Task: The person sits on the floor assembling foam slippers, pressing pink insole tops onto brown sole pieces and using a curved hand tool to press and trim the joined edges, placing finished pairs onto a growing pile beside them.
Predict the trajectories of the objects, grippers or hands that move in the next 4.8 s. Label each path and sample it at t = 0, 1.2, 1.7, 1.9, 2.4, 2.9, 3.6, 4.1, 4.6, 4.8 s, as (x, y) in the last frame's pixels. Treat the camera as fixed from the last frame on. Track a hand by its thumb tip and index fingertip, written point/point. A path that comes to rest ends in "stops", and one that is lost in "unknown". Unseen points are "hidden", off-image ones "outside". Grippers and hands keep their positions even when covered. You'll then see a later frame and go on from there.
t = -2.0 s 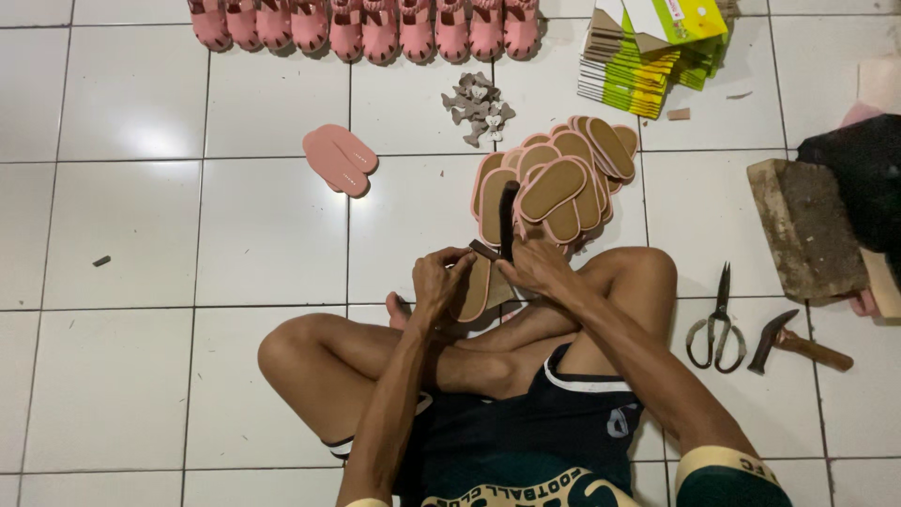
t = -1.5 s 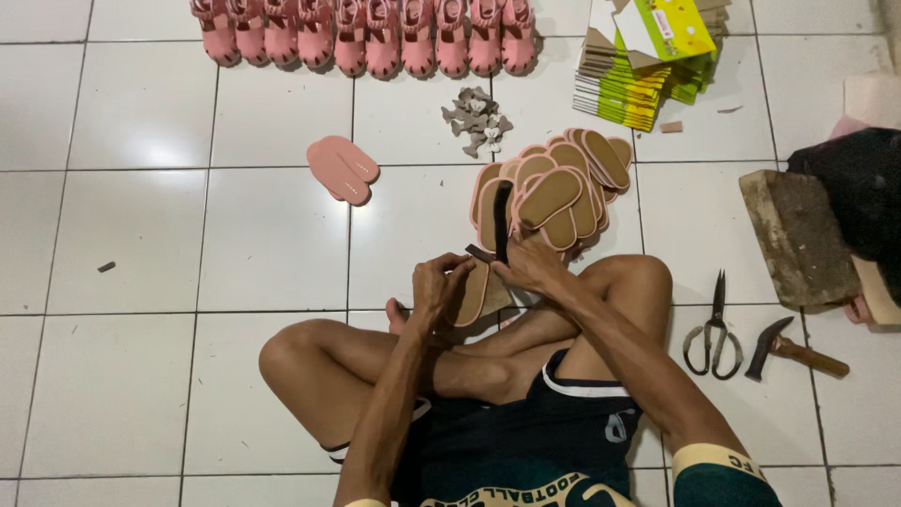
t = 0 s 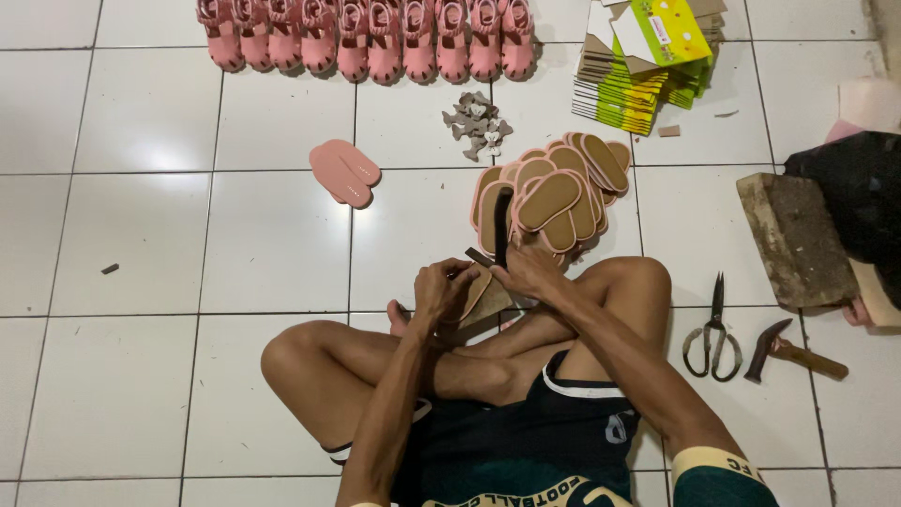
hammer with dark curved handle: (501, 232) (511, 227) (493, 240) (522, 224) (492, 244) (487, 233) (493, 231) (486, 238) (570, 266) (565, 272)
left hand: (476, 269)/(469, 265) (479, 271)/(467, 263) (477, 267)/(466, 264) (480, 276)/(459, 258) (478, 277)/(467, 267) (471, 279)/(460, 274) (471, 279)/(457, 270) (473, 278)/(455, 265) (473, 295)/(461, 289) (479, 308)/(466, 305)
right hand: (489, 268)/(509, 255) (499, 265)/(502, 248) (497, 276)/(506, 252) (501, 257)/(505, 240) (495, 277)/(504, 253) (485, 266)/(499, 253) (490, 265)/(502, 261) (482, 272)/(499, 270) (511, 283)/(515, 284) (500, 287)/(503, 285)

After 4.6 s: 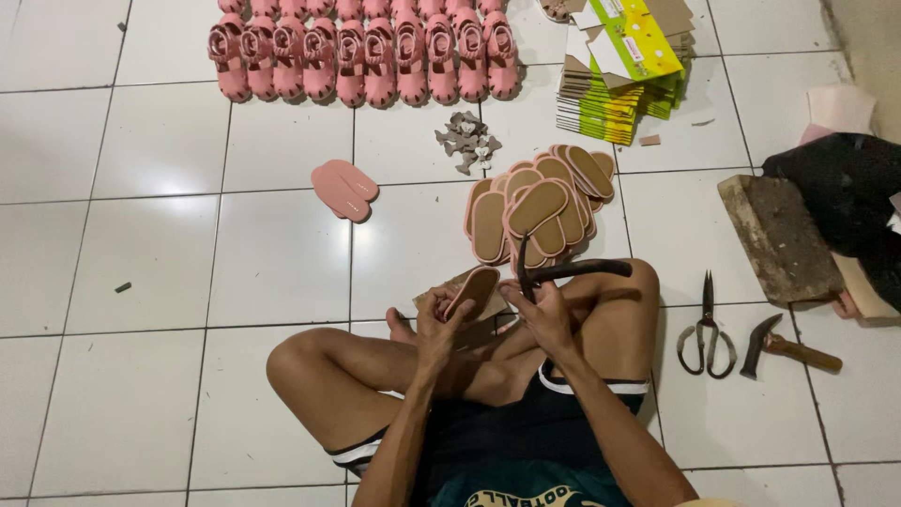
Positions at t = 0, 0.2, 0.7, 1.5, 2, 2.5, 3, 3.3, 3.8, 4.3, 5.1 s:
pink and brown foam sole: (472, 294) (476, 304) (469, 298) (470, 298) (471, 296) (467, 296) (457, 300) (472, 303) (456, 335) (463, 348) (463, 296)
hammer with dark curved handle: (562, 270) (557, 276) (533, 267) (527, 273) (501, 265) (495, 264) (531, 251) (529, 274) (564, 306) (553, 308) (565, 283)
left hand: (470, 303)/(458, 297) (477, 315)/(464, 313) (468, 307)/(454, 280) (478, 311)/(467, 288) (484, 315)/(466, 284) (477, 318)/(468, 290) (445, 319)/(428, 292) (488, 335)/(468, 303) (439, 300)/(463, 316) (447, 305)/(467, 326) (444, 284)/(449, 285)
right hand: (505, 289)/(510, 291) (496, 293)/(498, 292) (501, 284)/(510, 287) (507, 297)/(511, 292) (499, 289)/(509, 292) (500, 285)/(505, 280) (501, 281)/(505, 274) (478, 299)/(488, 287) (509, 311)/(516, 299) (508, 321)/(519, 310) (512, 302)/(514, 289)

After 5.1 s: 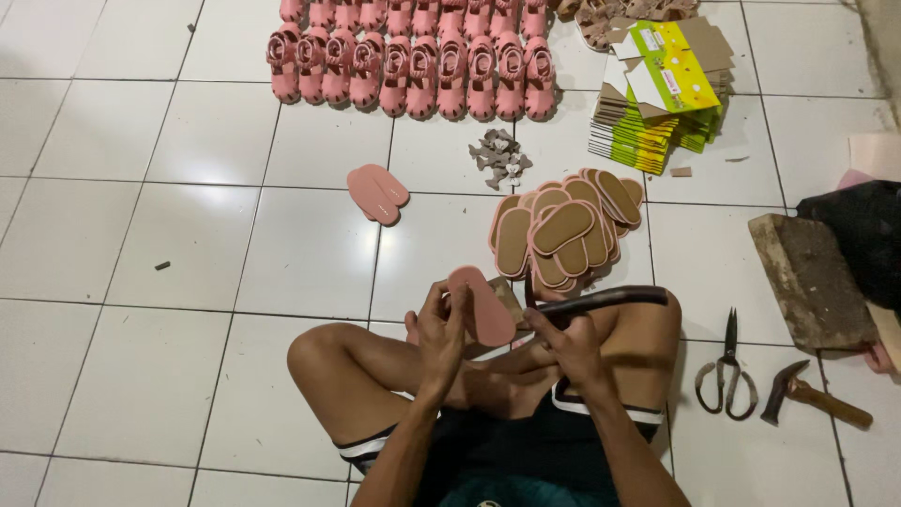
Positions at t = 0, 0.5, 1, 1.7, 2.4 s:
pink and brown foam sole: (481, 306) (459, 272) (469, 305) stops
hammer with dark curved handle: (584, 303) (513, 310) (510, 303) (510, 312) (510, 312)
left hand: (464, 292)/(468, 294) (437, 291)/(437, 292) (441, 318)/(426, 296) (448, 293)/(442, 289) (453, 294)/(447, 295)
right hand: (529, 317)/(533, 305) (489, 345)/(510, 336) (501, 330)/(513, 327) (553, 326)/(534, 367) (552, 325)/(516, 372)

